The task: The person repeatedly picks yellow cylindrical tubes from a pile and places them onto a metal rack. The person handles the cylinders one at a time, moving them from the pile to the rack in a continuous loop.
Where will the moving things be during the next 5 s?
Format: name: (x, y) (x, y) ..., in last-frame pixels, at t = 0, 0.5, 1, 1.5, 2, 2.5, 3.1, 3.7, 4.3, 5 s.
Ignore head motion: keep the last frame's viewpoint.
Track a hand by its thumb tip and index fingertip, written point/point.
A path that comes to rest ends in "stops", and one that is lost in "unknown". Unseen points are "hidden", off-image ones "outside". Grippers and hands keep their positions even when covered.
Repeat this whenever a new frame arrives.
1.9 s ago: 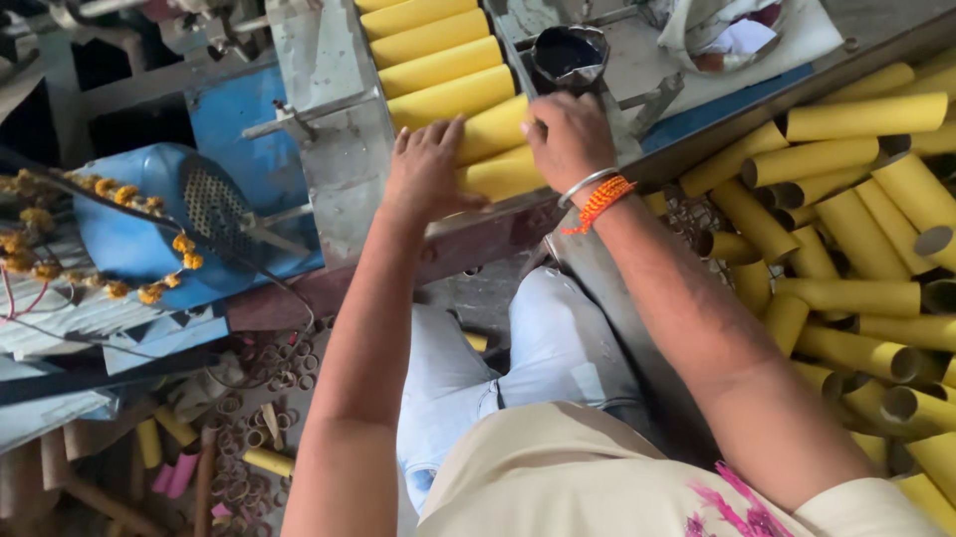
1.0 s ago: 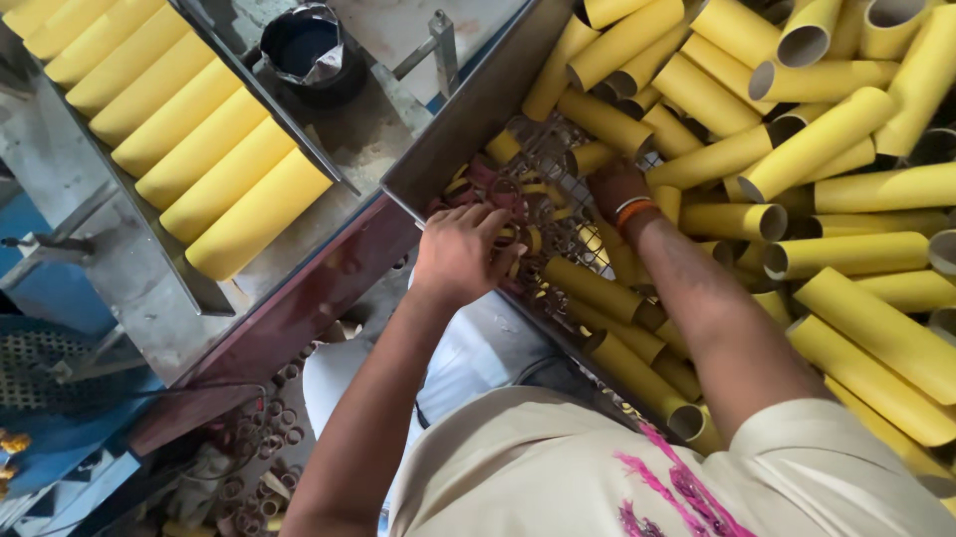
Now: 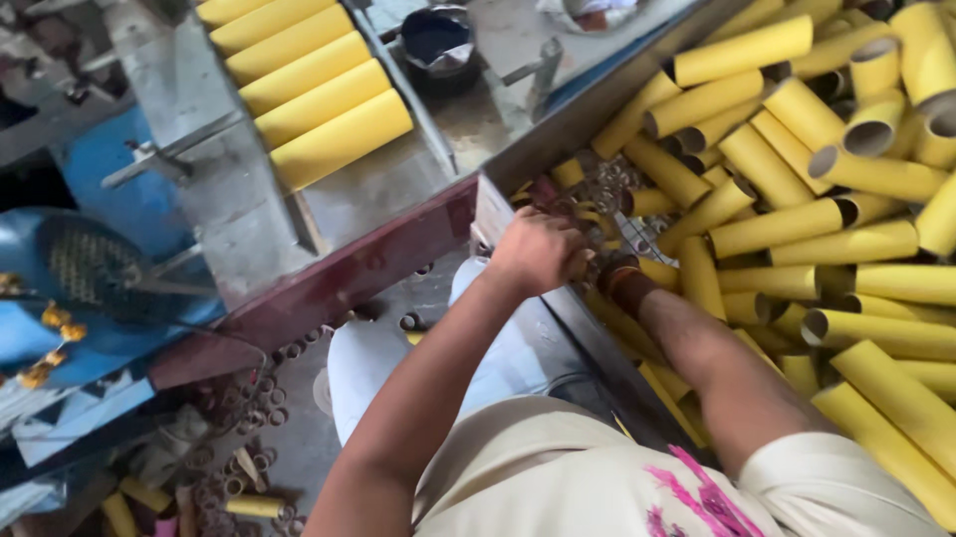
pair of yellow tubes: hidden (618, 162) (400, 117) (357, 139) (271, 50) stops
pair of yellow tubes: hidden hidden hidden hidden hidden (671, 197) (596, 120) (356, 163) (310, 116) (310, 116)
left hand: (583, 254)/(568, 252) (562, 242)/(561, 216) (391, 171)/(275, 80) (390, 183)/(339, 105) (587, 249)/(588, 207) (589, 240)/(583, 211) (472, 202)/(454, 169) (394, 217)/(311, 117) (508, 214)/(489, 145) (566, 240)/(556, 215)
right hand: (601, 285)/(600, 282) (680, 136)/(685, 120) (453, 63)/(445, 24) (568, 115)/(567, 114) (724, 234)/(733, 203) (676, 218)/(674, 204) (679, 96)/(706, 55) (382, 118)/(372, 89) (635, 219)/(632, 205) (566, 300)/(554, 275)

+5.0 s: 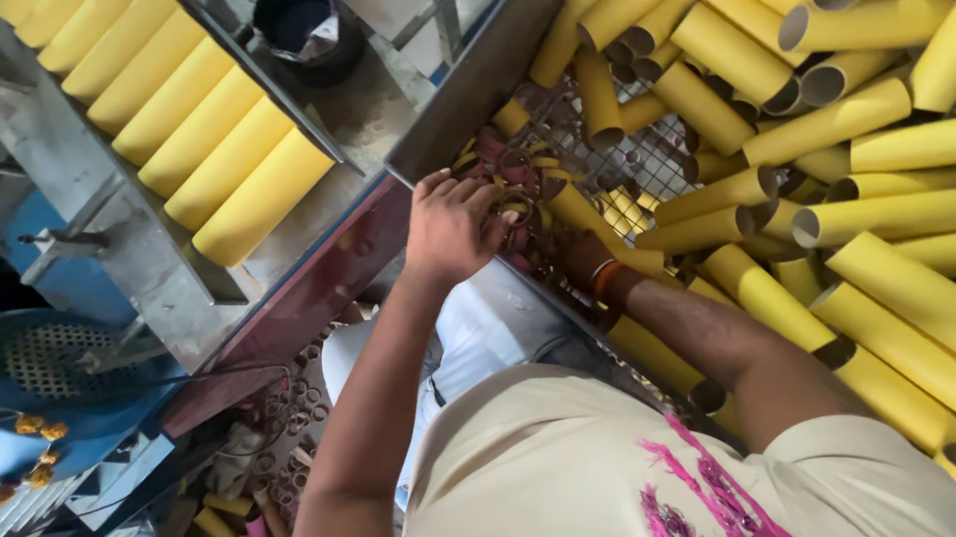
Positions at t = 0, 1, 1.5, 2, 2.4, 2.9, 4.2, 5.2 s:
pair of yellow tubes: (605, 243) (460, 138) (255, 193) (283, 189) (206, 162) stops
pair of yellow tubes: hidden hidden hidden hidden (638, 163) (638, 174) (298, 162) (205, 180)
left hand: (514, 214)/(499, 189) (383, 198)/(333, 144) (270, 238)/(164, 182) (328, 238)/(242, 158) (514, 221)/(495, 151) (512, 217)/(495, 190) (198, 242)/(149, 214) (498, 235)/(474, 165)
right hand: (553, 258)/(536, 235) (564, 72)/outside (290, 113)/(281, 76) (479, 91)/(479, 72) (648, 153)/(657, 123) (643, 139)/(645, 104) (338, 92)/(319, 59) (651, 126)/(645, 115)

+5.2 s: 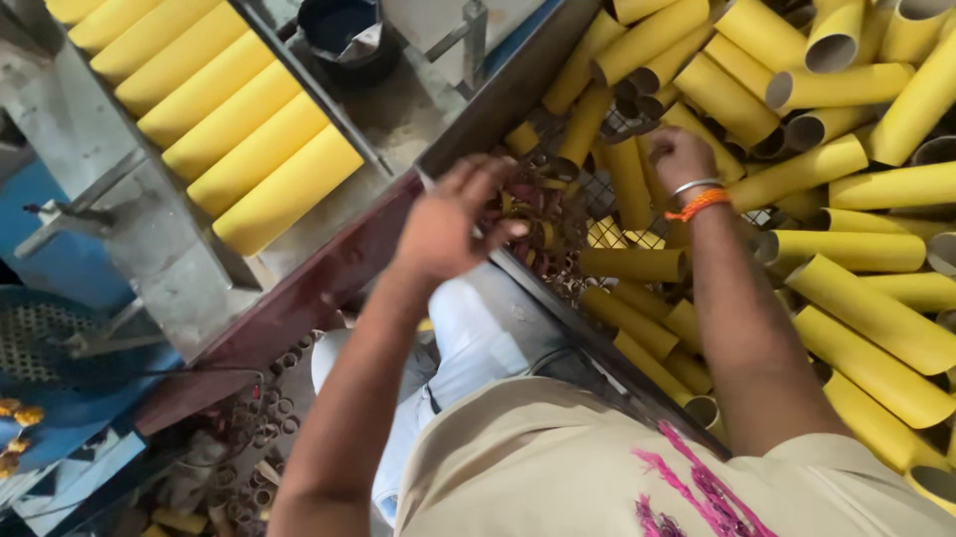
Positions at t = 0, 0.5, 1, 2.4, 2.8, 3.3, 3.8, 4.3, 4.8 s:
pair of yellow tubes: (638, 182) (643, 196) (617, 195) (290, 182) (235, 146) stops
pair of yellow tubes: hidden hidden hidden hidden hidden hidden (684, 256) (629, 230) (438, 123)
left hand: (525, 229)/(509, 161) (538, 237)/(525, 207) (528, 232)/(523, 190) (335, 231)/(273, 144) (449, 207)/(409, 132) (534, 227)/(523, 204) (533, 227)/(523, 206) (528, 228)/(523, 210) (337, 210)/(295, 181)
right hand: (654, 148)/(649, 138) (626, 167)/(614, 147) (647, 177)/(637, 173) (350, 132)/(345, 125) (619, 172)/(611, 167) (595, 263)/(592, 218) (706, 234)/(759, 213) (637, 206)/(672, 167) (511, 98)/(518, 16)

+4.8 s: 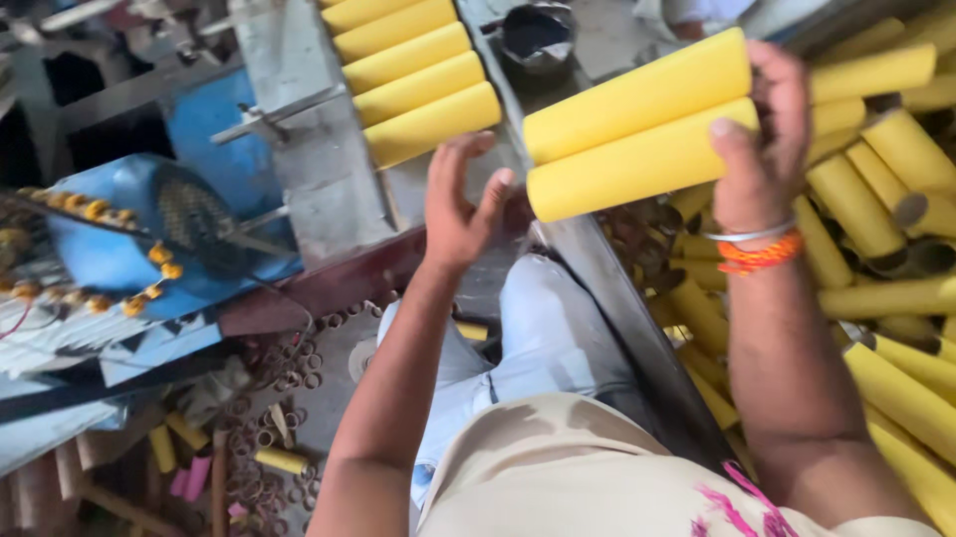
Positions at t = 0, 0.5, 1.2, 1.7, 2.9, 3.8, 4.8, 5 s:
pair of yellow tubes: (639, 127) (457, 143) (382, 20) stops
pair of yellow tubes: hidden hidden hidden (793, 284) (525, 148) (415, 111) stops
pair of yellow tubes: hidden hidden hidden (705, 273) (705, 273) (705, 273) (707, 236) (751, 148)
left hand: (510, 176)/(488, 141) (470, 194)/(427, 102) (658, 253)/(664, 191) (654, 249)/(647, 221) (376, 164)/(385, 167) (591, 229)/(593, 166) (640, 249)/(634, 240) (623, 247)/(604, 249)
right hand: (716, 123)/(743, 61) (472, 120)/(483, 94) (730, 273)/(749, 265) (797, 279)/(834, 263) (586, 110)/(588, 72) (758, 244)/(759, 237) (754, 211)/(762, 198) (849, 134)/(852, 127)

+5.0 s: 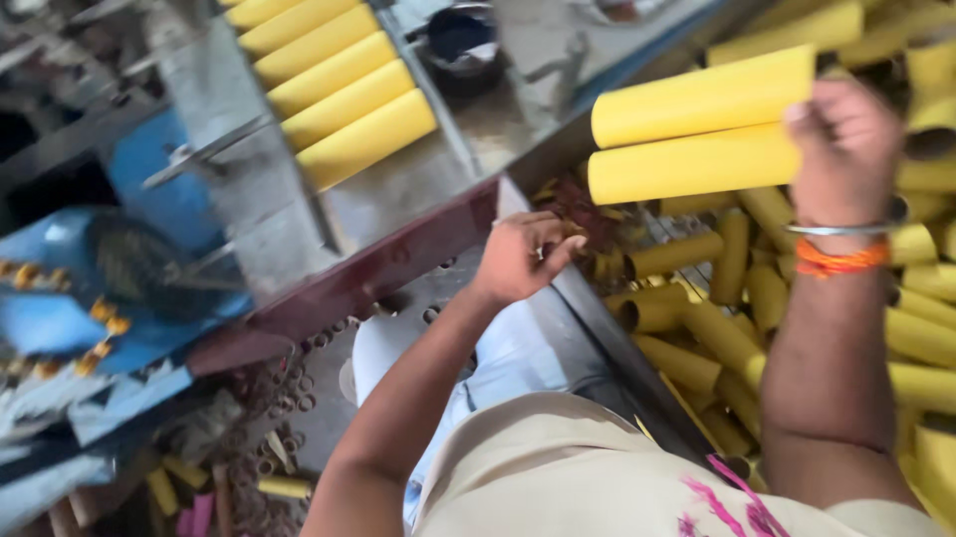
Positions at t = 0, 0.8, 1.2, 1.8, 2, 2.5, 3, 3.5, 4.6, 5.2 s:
pair of yellow tubes: (699, 127) (449, 143) (409, 160) (367, 144) stops
yellow tube: hidden hidden hidden hidden hidden hidden (659, 193) (669, 198) (475, 190) (357, 136)
yellow tube: hidden hidden hidden hidden hidden hidden hidden (716, 299) (779, 188) (779, 188)
left hand: (579, 243)/(562, 246) (365, 195)/(323, 151) (424, 208)/(375, 132) (620, 263)/(624, 214) (615, 269)/(616, 226) (617, 265)/(612, 231) (618, 270)/(608, 244) (640, 244)/(650, 140) (483, 226)/(466, 153) (496, 215)/(486, 156)
right hand: (787, 107)/(789, 99) (487, 91)/(481, 68) (489, 125)/(488, 105) (687, 254)/(708, 227) (678, 255)/(706, 228) (636, 217)/(627, 205) (627, 208)/(627, 207) (739, 202)/(724, 175) (516, 145)/(532, 131) (708, 231)/(716, 223)

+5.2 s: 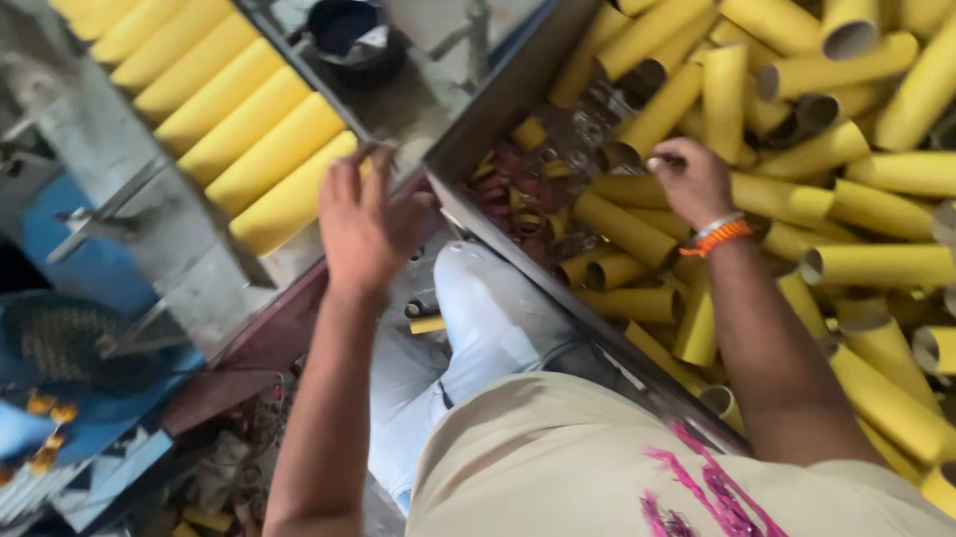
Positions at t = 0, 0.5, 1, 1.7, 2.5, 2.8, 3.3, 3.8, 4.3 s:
pair of yellow tubes: hidden hidden (612, 236) (606, 197) (243, 201) (288, 165) (250, 128) stops
left hand: (423, 205)/(391, 149) (547, 227)/(537, 213) (543, 226)/(531, 215) (544, 236)/(542, 199) (335, 201)/(223, 106) (334, 219)/(263, 136) (526, 212)/(515, 143) (545, 216)/(532, 169) (548, 209)/(528, 185)
right hand: (652, 164)/(658, 154) (572, 213)/(575, 192) (588, 196)/(607, 172) (625, 178)/(632, 141) (276, 117)/(284, 112) (388, 84)/(399, 68) (608, 219)/(611, 190) (581, 240)/(579, 210) (582, 266)/(591, 247)

